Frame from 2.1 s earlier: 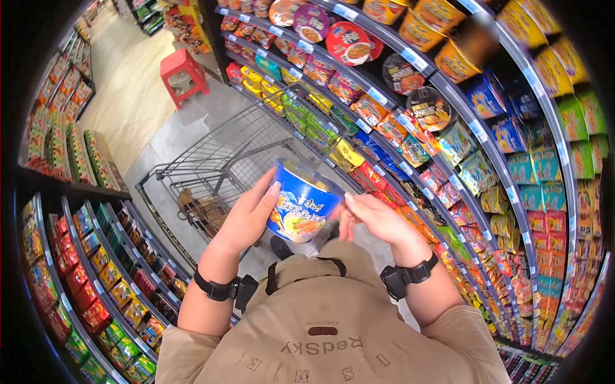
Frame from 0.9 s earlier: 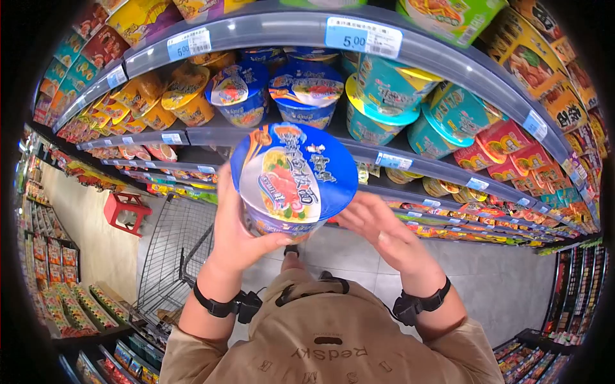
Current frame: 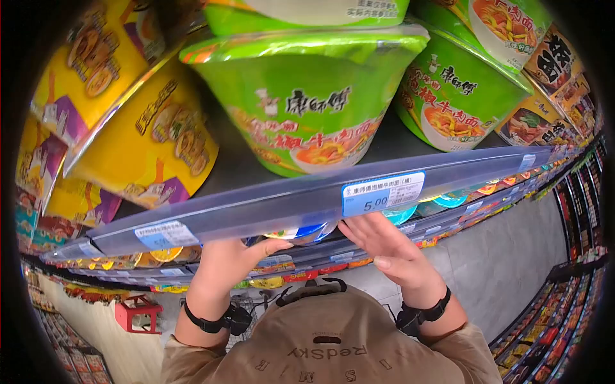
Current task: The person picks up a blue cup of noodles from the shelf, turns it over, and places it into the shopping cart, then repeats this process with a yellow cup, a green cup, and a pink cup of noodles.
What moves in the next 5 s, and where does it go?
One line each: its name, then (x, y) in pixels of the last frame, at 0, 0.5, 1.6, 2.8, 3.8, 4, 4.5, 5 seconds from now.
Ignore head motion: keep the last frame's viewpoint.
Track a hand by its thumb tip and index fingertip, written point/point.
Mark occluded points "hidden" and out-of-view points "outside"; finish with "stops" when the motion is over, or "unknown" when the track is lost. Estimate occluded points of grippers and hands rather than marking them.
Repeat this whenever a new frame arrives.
blue noodle cup with blue and white lid: (296, 231) (309, 232) (297, 217) stops
blue noodle cup with yellow-edged lid: hidden hidden (250, 354) (250, 354) (249, 351) (249, 352) (213, 374) outside
left hand: (289, 244)/(272, 213) (297, 236)/(278, 206) outside outside (251, 358)/(248, 358) (247, 361)/(244, 360) outside/(202, 380) outside
right hand: (373, 265)/(355, 197) (422, 261)/(369, 209) (410, 353)/(386, 348) outside (249, 351)/(254, 347) (249, 348)/(254, 334) (212, 366)/(214, 355) outside

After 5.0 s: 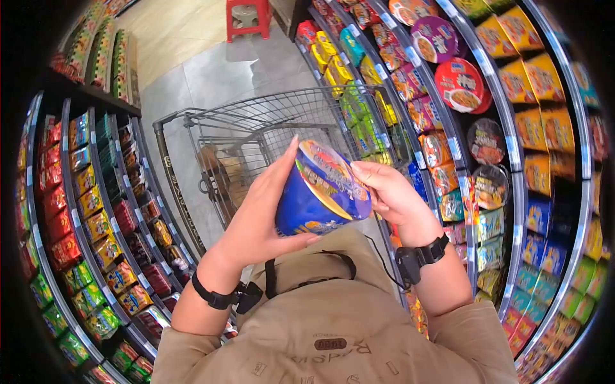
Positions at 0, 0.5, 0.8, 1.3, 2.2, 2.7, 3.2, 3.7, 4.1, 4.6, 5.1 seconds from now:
blue noodle cup with yellow-edged lid: (322, 190) (431, 241) (480, 269) (519, 298) (557, 260) (563, 230) (556, 228) (560, 222) stops
left hand: (316, 235)/(299, 146) (426, 261)/(423, 187) (470, 282)/(483, 229) (507, 302)/(524, 266) (537, 271)/(566, 235) (549, 237)/(569, 200) (546, 226)/(557, 206) (553, 230)/(568, 209) (537, 230)/(562, 212) (498, 253)/(528, 231) (314, 277)/(304, 249)
right hand: (357, 163)/(337, 174) (467, 242)/(432, 239) (495, 280)/(476, 260) (516, 322)/(516, 297) (534, 298)/(551, 275) (549, 267)/(561, 247) (549, 261)/(560, 244) (541, 285)/(553, 265) (522, 304)/(531, 284) (510, 302)/(512, 282) (470, 291)/(462, 269)

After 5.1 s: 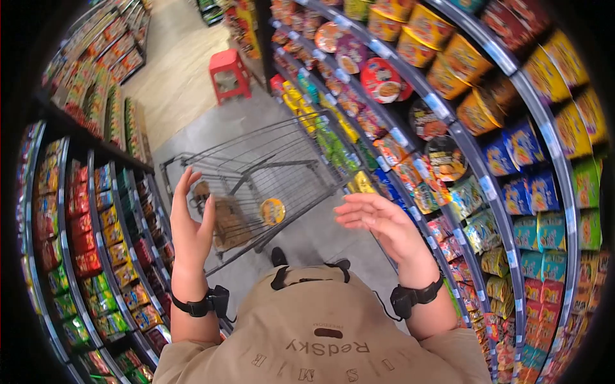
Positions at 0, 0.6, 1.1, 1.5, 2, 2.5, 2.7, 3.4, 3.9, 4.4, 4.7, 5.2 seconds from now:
yellow noodle cup: (273, 211) (273, 211) (273, 211) (273, 209) (275, 215) (265, 201) (254, 203) (300, 206) (431, 199) (490, 160) (496, 125) (488, 105)
left hand: (209, 200)/(190, 167) (176, 217)/(166, 195) (232, 201)/(227, 183) (266, 206)/(260, 201) (263, 209)/(257, 209) (242, 199)/(241, 190) (225, 207)/(227, 187) (284, 228)/(288, 164) (428, 209)/(429, 157) (490, 178)/(480, 134) (494, 143)/(484, 104) (485, 123)/(485, 85)
right hand: (364, 216)/(347, 198) (244, 205)/(237, 199) (265, 184)/(263, 186) (279, 203)/(284, 206) (277, 213)/(280, 213) (269, 193)/(278, 195) (263, 193)/(266, 204) (330, 200)/(318, 215) (456, 234)/(444, 212) (512, 211)/(509, 181) (523, 178)/(518, 149) (517, 140)/(518, 122)

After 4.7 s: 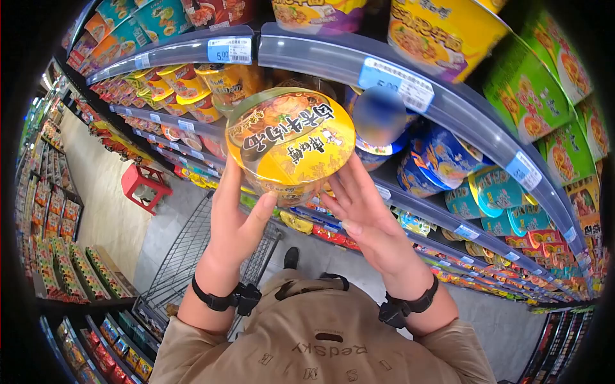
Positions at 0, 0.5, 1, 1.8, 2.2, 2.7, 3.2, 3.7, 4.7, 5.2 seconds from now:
yellow noodle cup: (290, 144) (282, 104) (292, 105) (291, 100) (298, 94) stops
gray wire shopping cart: (197, 264) (197, 264) (197, 264) (197, 264) (197, 264) (197, 264) (206, 270) (215, 277) (264, 296) (275, 306)
left hand: (277, 197)/(244, 144) (287, 145)/(259, 94) (299, 129)/(271, 82) (279, 133)/(255, 85) (219, 208)/(188, 176) (233, 314)/(221, 312) (242, 326)/(229, 308) (248, 332)/(238, 310) (305, 346)/(292, 327) (321, 348)/(305, 332)
right hand: (345, 226)/(344, 150) (315, 154)/(331, 98) (329, 123)/(333, 98) (327, 126)/(330, 101) (313, 168)/(316, 127) (350, 236)/(323, 222) (400, 326)/(373, 297) outside/(379, 371) unknown

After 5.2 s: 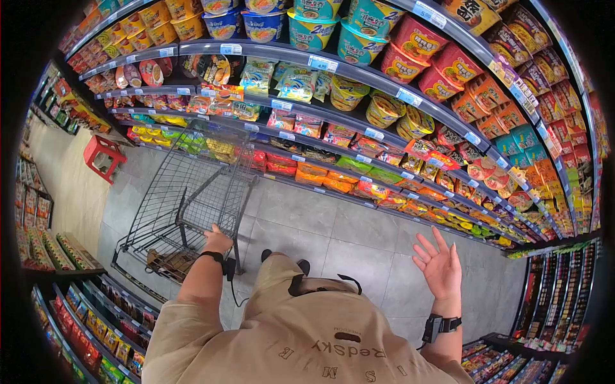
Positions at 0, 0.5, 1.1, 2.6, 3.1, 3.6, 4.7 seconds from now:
teal and yellow noodle cup: (317, 9) (317, 9) (317, 9) (309, 35) (272, 111) (192, 184) (182, 237)
left hand: (227, 243)/(211, 225) (232, 243)/(222, 233) (248, 94)/(242, 82) (295, 51)/(268, 30) (255, 173)/(244, 124) (189, 261)/(164, 211) (174, 259)/(171, 250)
right hand: (456, 243)/(432, 228) (442, 189)/(416, 178) (375, 29)/(356, 30) (377, 63)/(357, 33) (355, 119)/(320, 89) (252, 169)/(223, 154) (182, 222)/(185, 222)

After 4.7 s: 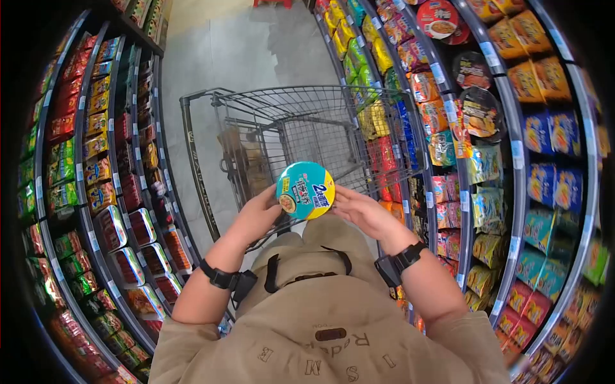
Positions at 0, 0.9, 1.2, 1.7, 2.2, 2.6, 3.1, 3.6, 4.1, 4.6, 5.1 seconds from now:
teal and yellow noodle cup: (306, 191) (307, 179) (305, 178) (306, 179) (306, 179) (306, 179) (306, 179) hidden hidden hidden hidden
left hand: (281, 208)/(280, 186) (300, 188)/(286, 178) (299, 184)/(291, 186) (283, 185)/(283, 179) (272, 189)/(274, 180) (304, 201)/(312, 191) (417, 244)/(426, 232) (489, 280)/(499, 271) (549, 276)/(558, 266) (545, 269)/(555, 262) (542, 282)/(555, 272)
right hand: (340, 203)/(328, 188) (318, 178)/(314, 177) (317, 176)/(315, 178) (330, 160)/(324, 161) (394, 229)/(387, 213) (429, 282)/(426, 265) (453, 328)/(454, 313) (480, 338)/(485, 323) (522, 327)/(533, 313) (534, 311)/(546, 298) (527, 328)/(539, 313)

